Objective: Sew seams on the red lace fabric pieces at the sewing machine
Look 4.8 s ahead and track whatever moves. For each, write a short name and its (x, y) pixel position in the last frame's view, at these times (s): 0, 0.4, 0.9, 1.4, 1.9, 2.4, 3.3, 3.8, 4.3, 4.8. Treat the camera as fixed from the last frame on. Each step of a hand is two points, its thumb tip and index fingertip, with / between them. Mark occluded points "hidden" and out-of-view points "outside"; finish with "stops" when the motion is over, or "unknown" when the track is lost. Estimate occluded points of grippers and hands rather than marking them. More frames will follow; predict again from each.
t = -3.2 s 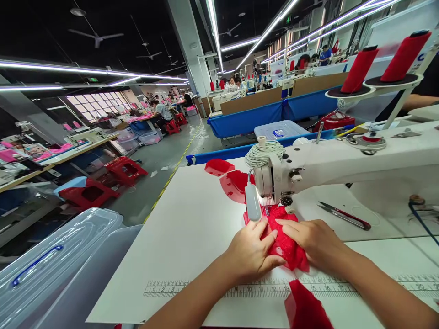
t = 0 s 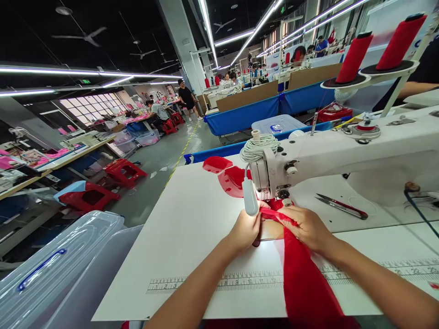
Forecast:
red lace fabric piece: (274, 214) (276, 217) (278, 218) (280, 222) (280, 223) (279, 221) (277, 218) (276, 216) (274, 213) (272, 208)
left hand: (259, 213)/(271, 214) (264, 217)/(268, 224) (267, 227)/(268, 233) (288, 255)/(275, 231) (289, 263)/(276, 227) (286, 255)/(274, 222) (289, 257)/(272, 218) (286, 250)/(270, 215) (263, 224)/(263, 235) (263, 214)/(270, 215)
right hand: (281, 216)/(283, 227) (286, 214)/(280, 218) (289, 225)/(286, 235) (306, 231)/(292, 237) (312, 233)/(295, 237) (307, 228)/(292, 233) (302, 222)/(287, 226) (295, 217)/(284, 222) (284, 223)/(275, 214) (278, 215)/(277, 222)

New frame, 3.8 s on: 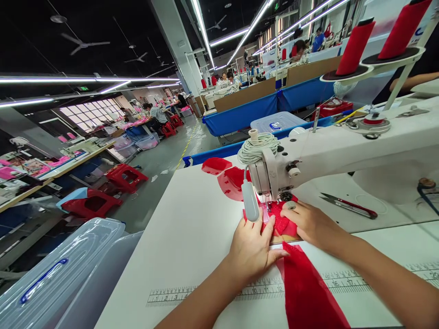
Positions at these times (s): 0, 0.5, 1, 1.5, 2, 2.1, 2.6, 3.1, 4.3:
red lace fabric piece: (279, 219) (278, 216) (274, 211) (277, 212) (277, 213) (276, 213) (276, 212) (273, 210) (268, 207)
red lace fabric piece: (308, 291) (308, 291) (308, 291) (308, 291) (308, 291) (308, 291) (308, 291) (308, 291) (299, 273)
left hand: (292, 257)/(273, 218) (265, 228)/(266, 240) (265, 218)/(273, 218) (273, 224)/(277, 231) (302, 272)/(280, 231) (303, 272)/(280, 231) (303, 267)/(279, 221) (300, 262)/(276, 218) (297, 253)/(276, 219)
right hand: (299, 220)/(288, 225) (289, 227)/(278, 217) (281, 218)/(280, 226) (286, 223)/(280, 224) (283, 226)/(286, 229) (284, 224)/(286, 228) (293, 218)/(287, 225) (291, 215)/(285, 221) (290, 224)/(274, 221)

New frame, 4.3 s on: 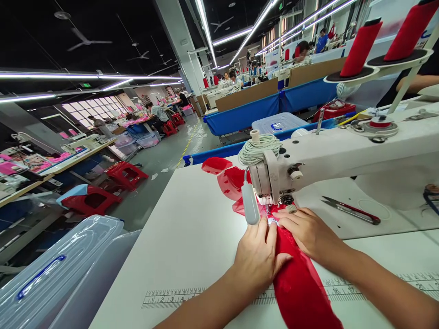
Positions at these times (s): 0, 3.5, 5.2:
red lace fabric piece: (298, 279) (304, 280) (316, 280)
left hand: (297, 257)/(275, 222) (262, 274)/(272, 261) (281, 241)/(288, 245)
right hand: (290, 227)/(274, 224) (358, 288)/(333, 278) (349, 268)/(341, 247)

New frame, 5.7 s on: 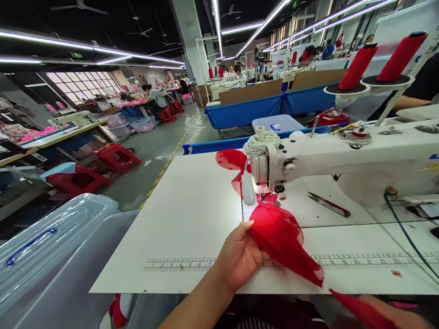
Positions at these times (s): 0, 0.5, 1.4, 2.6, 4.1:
red lace fabric piece: (283, 239) (283, 253) (283, 245) (283, 249) (279, 252)
left hand: (259, 224)/(269, 221) (267, 233)/(265, 241) (270, 241)/(272, 237) (268, 231)/(268, 211) (253, 218)/(262, 210)

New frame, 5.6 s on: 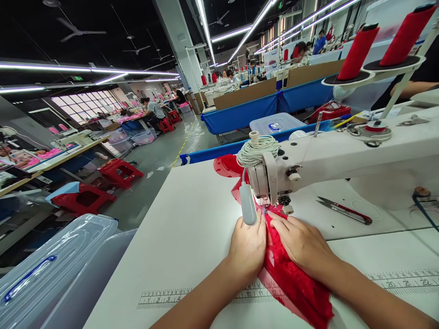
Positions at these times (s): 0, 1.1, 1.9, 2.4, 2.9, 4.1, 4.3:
red lace fabric piece: (292, 272) (291, 266) (289, 260) (290, 258) (290, 257) (288, 253) (288, 252)
left hand: (259, 230)/(267, 221) (292, 276)/(273, 234) (288, 259)/(270, 222) (288, 265)/(273, 236) (285, 267)/(273, 230) (279, 253)/(270, 231) (280, 259)/(267, 234)
right hand: (285, 231)/(270, 223) (295, 240)/(280, 238) (283, 231)/(273, 225) (290, 235)/(278, 238) stops

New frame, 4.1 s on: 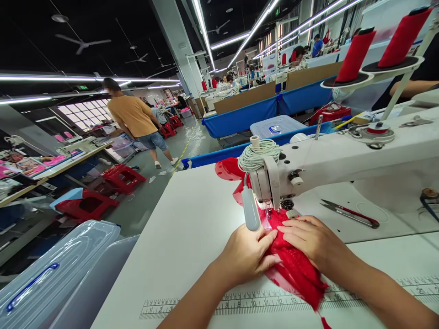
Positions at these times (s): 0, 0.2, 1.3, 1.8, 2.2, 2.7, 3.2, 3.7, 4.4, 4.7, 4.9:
red lace fabric piece: (293, 259) (293, 258) (289, 254) (290, 255) (293, 255) (289, 243) (283, 243) (282, 220) (289, 219) (290, 243) (291, 245)
left hand: (284, 259)/(274, 236) (285, 265)/(271, 239) (279, 255)/(269, 233) (269, 257)/(264, 269) (272, 252)/(272, 265) (285, 253)/(277, 261) (261, 242)/(269, 246) (261, 221)/(264, 231) (261, 223)/(265, 229) unknown
right hand: (293, 238)/(281, 241) (292, 239)/(282, 242) (295, 234)/(276, 231) (296, 238)/(282, 245) (306, 245)/(284, 244) (309, 257)/(282, 236) (291, 242)/(296, 248) (293, 218)/(293, 221) (296, 218)/(294, 223) (297, 235)/(296, 243) (299, 235)/(297, 247)

